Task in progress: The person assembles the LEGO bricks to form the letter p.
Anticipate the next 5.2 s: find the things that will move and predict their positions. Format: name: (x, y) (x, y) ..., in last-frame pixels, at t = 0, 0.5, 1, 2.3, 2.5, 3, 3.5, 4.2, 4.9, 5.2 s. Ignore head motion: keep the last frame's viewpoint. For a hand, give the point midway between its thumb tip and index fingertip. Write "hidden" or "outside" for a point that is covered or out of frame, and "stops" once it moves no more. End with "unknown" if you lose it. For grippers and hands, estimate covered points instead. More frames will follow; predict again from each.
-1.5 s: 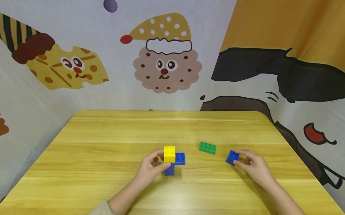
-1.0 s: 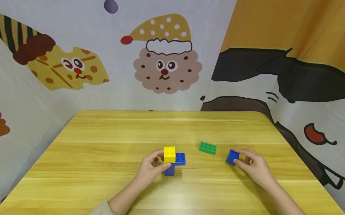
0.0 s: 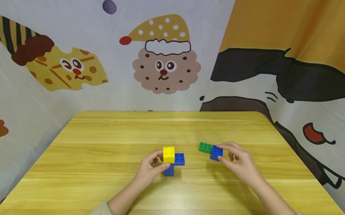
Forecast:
blue square LEGO brick: (216, 153) (207, 151) (197, 150) (187, 153) stops
right hand: (218, 153) (210, 152) (199, 150) (188, 153) (188, 154) (186, 155) (186, 155) (189, 152) (205, 142) (206, 143)

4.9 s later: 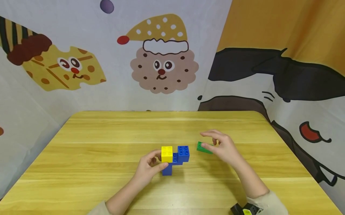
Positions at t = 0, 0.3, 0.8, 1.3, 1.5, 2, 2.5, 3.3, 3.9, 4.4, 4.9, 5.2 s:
flat green LEGO brick: (204, 148) (204, 148) (204, 148) (204, 147) (204, 147) (205, 147) (204, 146) (203, 141) (200, 139) (197, 140) (189, 143) (183, 145)
right hand: (202, 140) (204, 142) (205, 145) (206, 147) (206, 148) (206, 148) (205, 146) (204, 141) (202, 139) (199, 141) (191, 145) (185, 146)

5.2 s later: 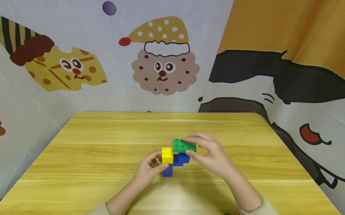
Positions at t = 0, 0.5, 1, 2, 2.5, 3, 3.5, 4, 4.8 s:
flat green LEGO brick: (184, 146) (177, 147) (174, 148) (173, 149) (173, 149) (173, 149) (173, 149) (173, 150) (175, 145)
right hand: (185, 147) (178, 148) (175, 150) (172, 150) (173, 151) (173, 151) (179, 152) (185, 154) (187, 149)

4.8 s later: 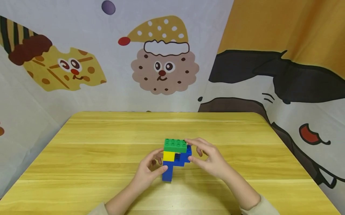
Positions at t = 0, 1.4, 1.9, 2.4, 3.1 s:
right hand: (187, 150) (189, 145) (188, 146) (186, 153) (184, 157)

